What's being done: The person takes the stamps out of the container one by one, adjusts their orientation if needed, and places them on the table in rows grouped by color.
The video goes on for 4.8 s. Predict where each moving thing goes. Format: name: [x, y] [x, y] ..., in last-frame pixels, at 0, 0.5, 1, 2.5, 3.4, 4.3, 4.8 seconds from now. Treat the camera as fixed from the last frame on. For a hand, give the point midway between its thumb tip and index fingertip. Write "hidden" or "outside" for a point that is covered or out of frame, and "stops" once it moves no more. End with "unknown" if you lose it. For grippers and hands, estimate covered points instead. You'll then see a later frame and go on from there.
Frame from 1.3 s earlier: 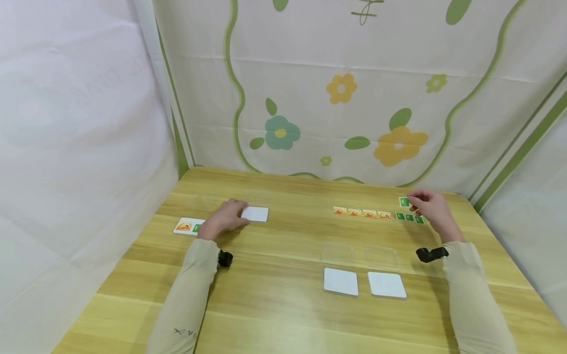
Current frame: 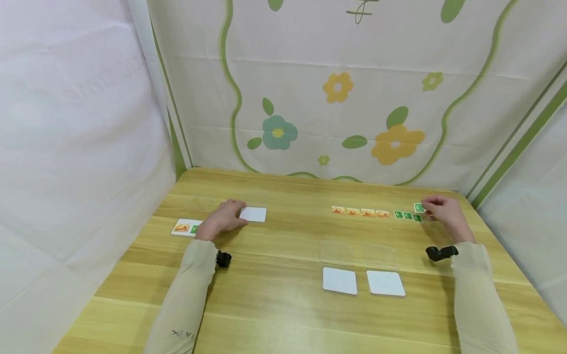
green postage stamp: [419, 207] [425, 213] [428, 216] stops
left hand: [246, 214] [246, 214] [245, 214] [245, 214] [244, 210] [241, 203] [233, 199]
right hand: [426, 202] [431, 207] [435, 212] [433, 214] [431, 212] [422, 204] [407, 201]

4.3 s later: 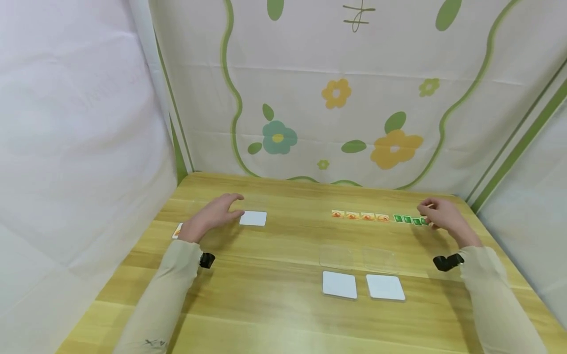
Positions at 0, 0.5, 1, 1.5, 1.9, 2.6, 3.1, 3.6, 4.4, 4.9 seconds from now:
left hand: [242, 206] [234, 203] [224, 203] [211, 205] [199, 207] [185, 219] [178, 225] [181, 232] stops
right hand: [421, 207] [406, 204] [394, 199] [381, 200] [368, 202] [336, 207] [320, 211] [308, 215] [284, 221] [265, 227]

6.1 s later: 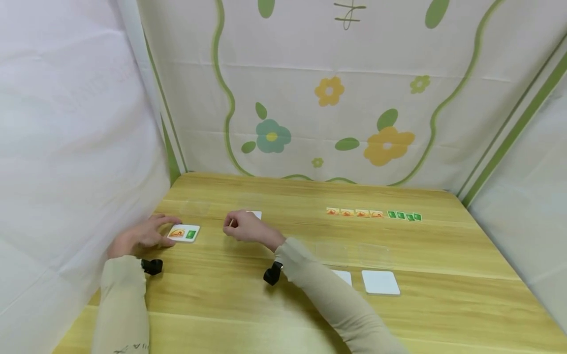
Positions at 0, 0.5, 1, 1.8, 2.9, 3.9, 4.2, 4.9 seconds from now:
right hand: [222, 233] [211, 235] [201, 237] [188, 238] [180, 234] [179, 235] [180, 235] [183, 237]

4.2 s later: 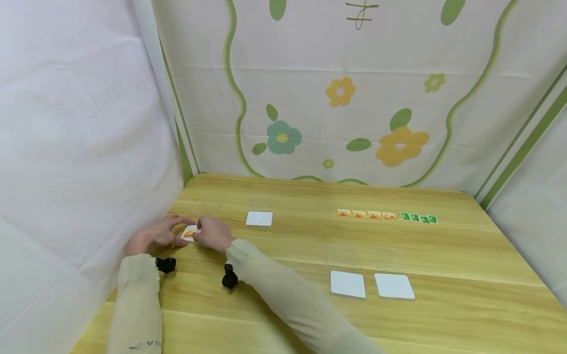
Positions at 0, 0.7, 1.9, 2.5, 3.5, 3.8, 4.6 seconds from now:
orange and cream postage stamp: [190, 234] [191, 235] [189, 237] [190, 238] [187, 237] [188, 236] [198, 225]

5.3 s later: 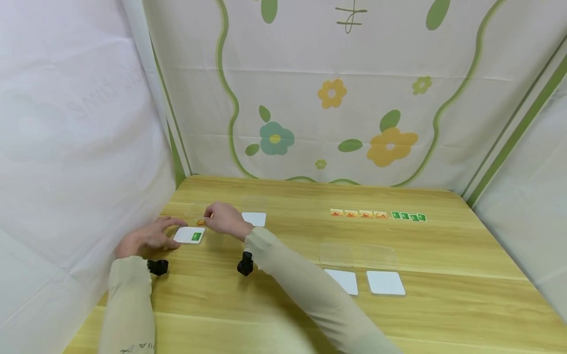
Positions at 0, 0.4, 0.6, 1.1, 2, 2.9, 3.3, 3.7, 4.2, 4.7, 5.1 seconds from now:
orange and cream postage stamp: [202, 222] [209, 217] [212, 215] [220, 212] [235, 212] [254, 209] [264, 208] [273, 207] [282, 207] [290, 206] [296, 205]
right hand: [202, 222] [208, 219] [213, 216] [221, 213] [237, 212] [257, 209] [266, 208] [275, 207] [284, 206] [293, 205] [300, 204]

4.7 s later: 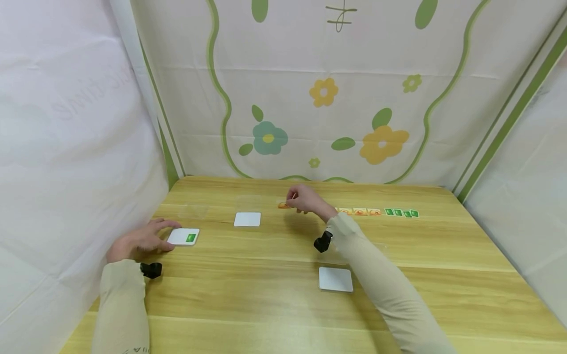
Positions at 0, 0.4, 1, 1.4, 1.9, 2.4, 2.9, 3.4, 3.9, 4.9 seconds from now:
orange and cream postage stamp: [284, 206] [290, 204] [297, 205] [303, 206] [310, 209] [314, 208] stops
right hand: [287, 204] [294, 203] [301, 204] [307, 205] [314, 208] [319, 208] [321, 208] stops

